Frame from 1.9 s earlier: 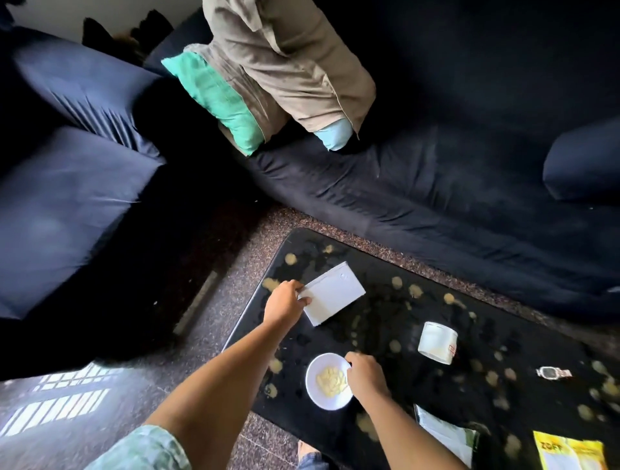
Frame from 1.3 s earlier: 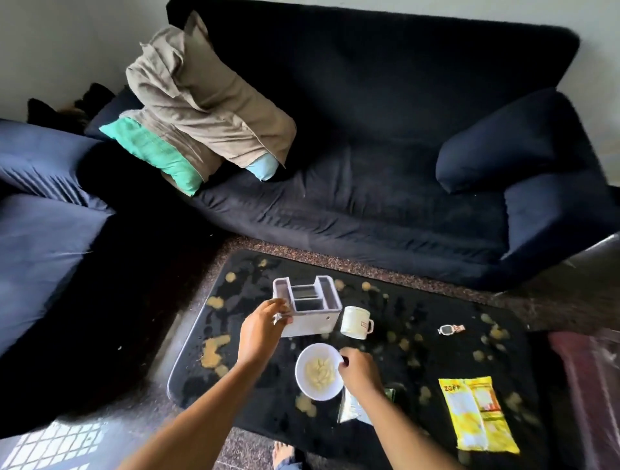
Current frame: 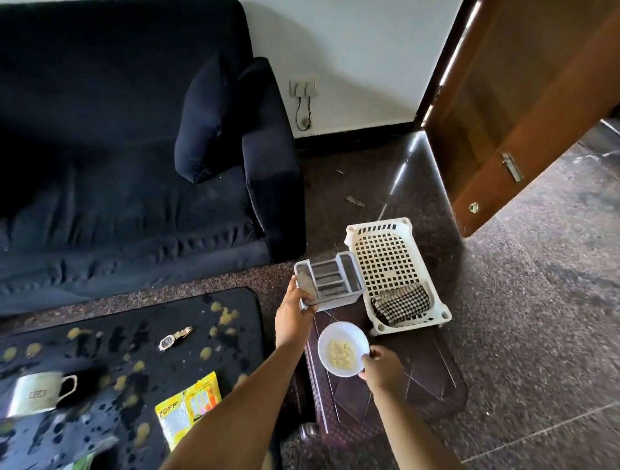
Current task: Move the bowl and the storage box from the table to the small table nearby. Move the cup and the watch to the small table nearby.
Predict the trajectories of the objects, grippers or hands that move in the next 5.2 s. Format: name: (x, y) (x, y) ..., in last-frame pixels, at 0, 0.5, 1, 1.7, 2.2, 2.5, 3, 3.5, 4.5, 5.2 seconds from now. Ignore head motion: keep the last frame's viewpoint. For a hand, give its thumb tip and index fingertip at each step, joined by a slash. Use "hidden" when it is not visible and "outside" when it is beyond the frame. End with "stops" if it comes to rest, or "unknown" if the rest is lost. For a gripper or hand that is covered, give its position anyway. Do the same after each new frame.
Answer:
white bowl with food scraps: (343, 349) (344, 336) (342, 331) stops
white cup: (37, 393) (37, 393) (37, 393) (37, 393) (39, 386) (53, 381) (54, 382) (92, 400) (349, 387) (346, 386)
wristwatch: (173, 339) (173, 339) (173, 339) (173, 339) (166, 342) (170, 343) (169, 353) (168, 364) (383, 392) (371, 382)
left hand: (312, 309)/(311, 297) (305, 299)/(295, 278) (305, 296)/(296, 276) (94, 450)/(88, 438) (25, 403)/(4, 390) (51, 387)/(9, 378) (52, 392)/(22, 382) (96, 427)/(63, 393) (349, 419)/(348, 370) (349, 411)/(344, 359)
right hand: (364, 362)/(360, 367) (357, 357)/(352, 353) (354, 342)/(355, 340) (203, 406)/(204, 395) (167, 349)/(162, 337) (157, 341)/(162, 325) (160, 345)/(166, 337) (148, 349)/(154, 353) (375, 382)/(373, 372) (369, 376)/(370, 371)

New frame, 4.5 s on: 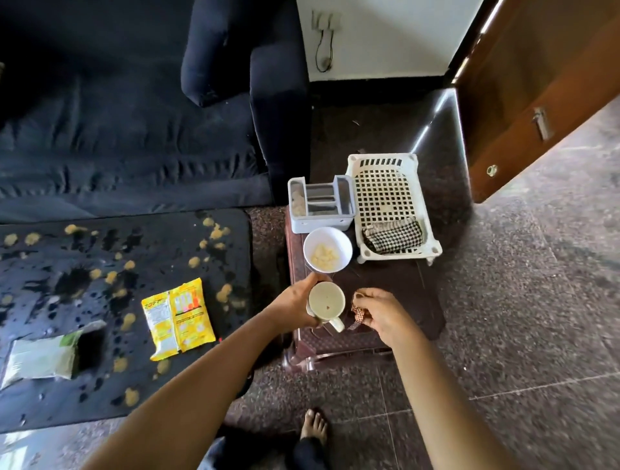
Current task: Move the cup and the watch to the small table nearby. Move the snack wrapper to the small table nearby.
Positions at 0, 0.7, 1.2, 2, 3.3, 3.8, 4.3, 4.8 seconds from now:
wristwatch: (358, 311) (349, 303) stops
yellow snack packet: (178, 319) (178, 319) (178, 319) (176, 320) (174, 322) (340, 296) (398, 302) (391, 299)
green and white snack packet: (43, 357) (43, 357) (43, 357) (37, 355) (56, 351) (227, 332) (339, 321) (350, 330)
left hand: (321, 328)/(327, 285) (323, 321)/(324, 275) (310, 326)/(313, 269) (35, 368)/(27, 349) (35, 359)/(5, 361) (234, 357)/(208, 337) (360, 335)/(337, 321) (369, 340)/(347, 326)
right hand: (352, 299)/(352, 291) (348, 297)/(350, 293) (351, 301)/(352, 291) (180, 331)/(186, 313) (145, 324)/(173, 305) (342, 305)/(347, 287) (400, 341)/(390, 299) (387, 323)/(386, 289)

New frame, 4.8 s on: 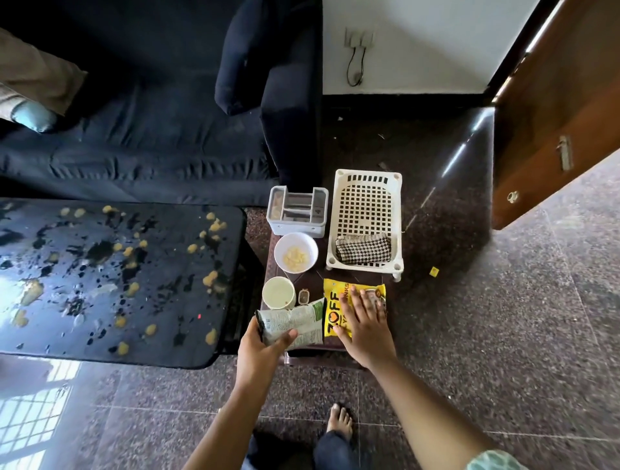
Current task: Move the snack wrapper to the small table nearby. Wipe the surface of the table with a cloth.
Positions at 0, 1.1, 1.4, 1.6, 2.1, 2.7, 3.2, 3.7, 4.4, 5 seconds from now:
green and white snack packet: (292, 325) (352, 302) (354, 304) (359, 305) (359, 305) (359, 305) (359, 305) (359, 305) hidden hidden
checkered cloth: (363, 249) (363, 249) (363, 249) (363, 249) (355, 250) (351, 244) (169, 283) (206, 237) (219, 213) (235, 211)
left hand: (297, 333)/(282, 318) (335, 320)/(327, 285) (336, 325)/(330, 286) (341, 300)/(332, 265) (347, 275)/(340, 255) (345, 270)/(335, 252) (159, 296)/(166, 280) (170, 242)/(176, 222) (179, 224)/(185, 211) (177, 224)/(182, 208)
right hand: (336, 327)/(345, 297) (363, 299)/(378, 293) (364, 303)/(386, 290) (373, 285)/(396, 267) (366, 255)/(365, 226) (350, 245)/(359, 238) (156, 290)/(170, 282) (204, 228)/(217, 230) (213, 211)/(225, 196) (220, 212)/(234, 200)

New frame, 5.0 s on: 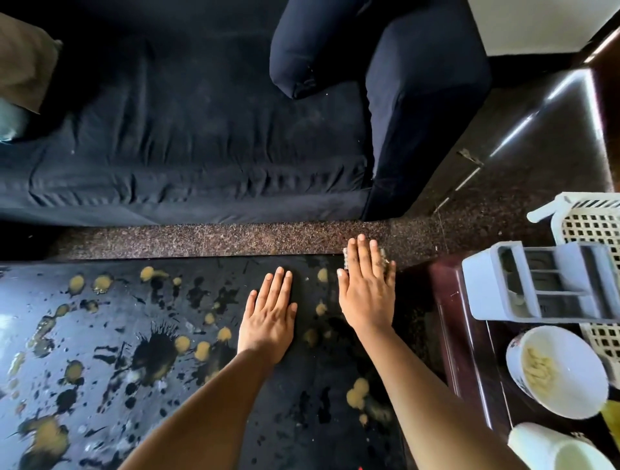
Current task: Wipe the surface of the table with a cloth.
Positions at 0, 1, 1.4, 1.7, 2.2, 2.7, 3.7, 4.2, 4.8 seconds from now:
checkered cloth: (366, 266) (348, 266) (374, 270) (356, 271) (369, 286) (368, 296) (362, 261) (353, 321) (377, 364)
left hand: (290, 304)/(283, 269) (292, 301)/(283, 268) (293, 301)/(284, 268) (293, 301)/(284, 268) (293, 300)/(285, 268) (293, 301)/(284, 268) (293, 300)/(284, 268) (294, 301)/(285, 269) (305, 404)/(283, 340)
right hand: (345, 270)/(358, 246) (320, 274)/(335, 247) (349, 275)/(368, 252) (334, 283)/(338, 254) (348, 293)/(357, 266) (342, 305)/(359, 277) (340, 262)/(351, 239) (324, 344)/(328, 309) (347, 368)/(366, 337)

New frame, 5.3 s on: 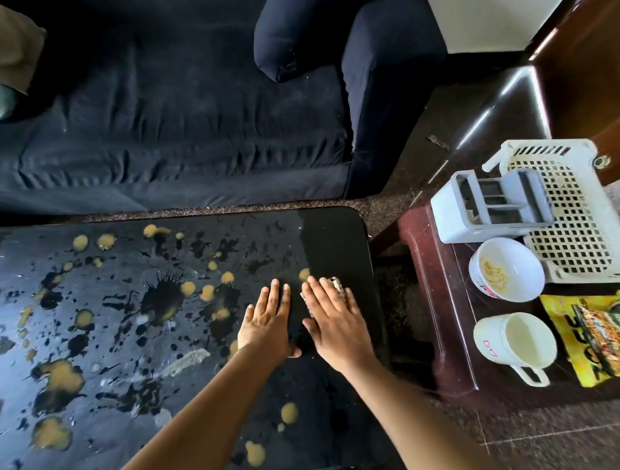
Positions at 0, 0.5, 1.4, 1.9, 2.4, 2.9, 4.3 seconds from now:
checkered cloth: (331, 293) (377, 300) (374, 311) (374, 321) (380, 339) (376, 350) (353, 411)
left hand: (301, 348)/(282, 280) (300, 347)/(281, 282) (301, 348)/(282, 283) (301, 349)/(282, 284) (300, 347)/(284, 290) (300, 346)/(285, 289) (273, 379)/(271, 342)
right hand: (308, 318)/(309, 287) (354, 309)/(368, 283) (354, 324)/(362, 293) (353, 339)/(359, 306) (359, 356)/(368, 321) (352, 371)/(356, 334) (317, 442)/(323, 395)

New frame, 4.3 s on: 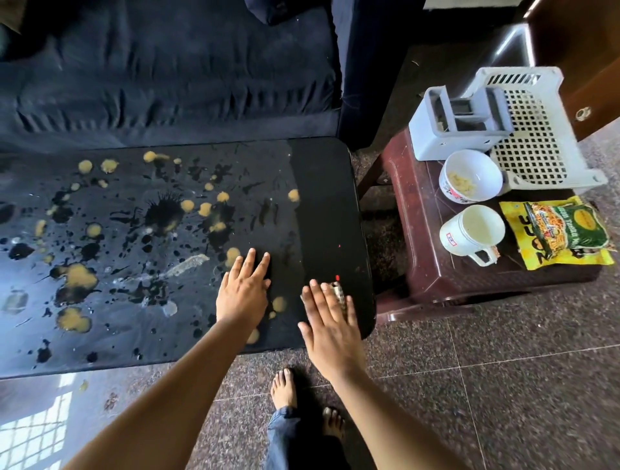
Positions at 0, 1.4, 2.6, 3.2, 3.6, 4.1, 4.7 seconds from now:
checkered cloth: (334, 300) (329, 221) (303, 143) (278, 142) (301, 143) (295, 160) (260, 185)
left hand: (265, 276)/(262, 248) (271, 225)/(266, 215) (256, 190)/(230, 144) (254, 188)/(226, 145) (248, 200)/(222, 151) (249, 199)/(222, 151) (236, 202)/(225, 152)
right hand: (303, 323)/(309, 290) (320, 227)/(319, 206) (282, 149)/(296, 134) (252, 151)/(262, 133) (276, 148)/(287, 125) (270, 170)/(281, 149) (236, 204)/(237, 179)

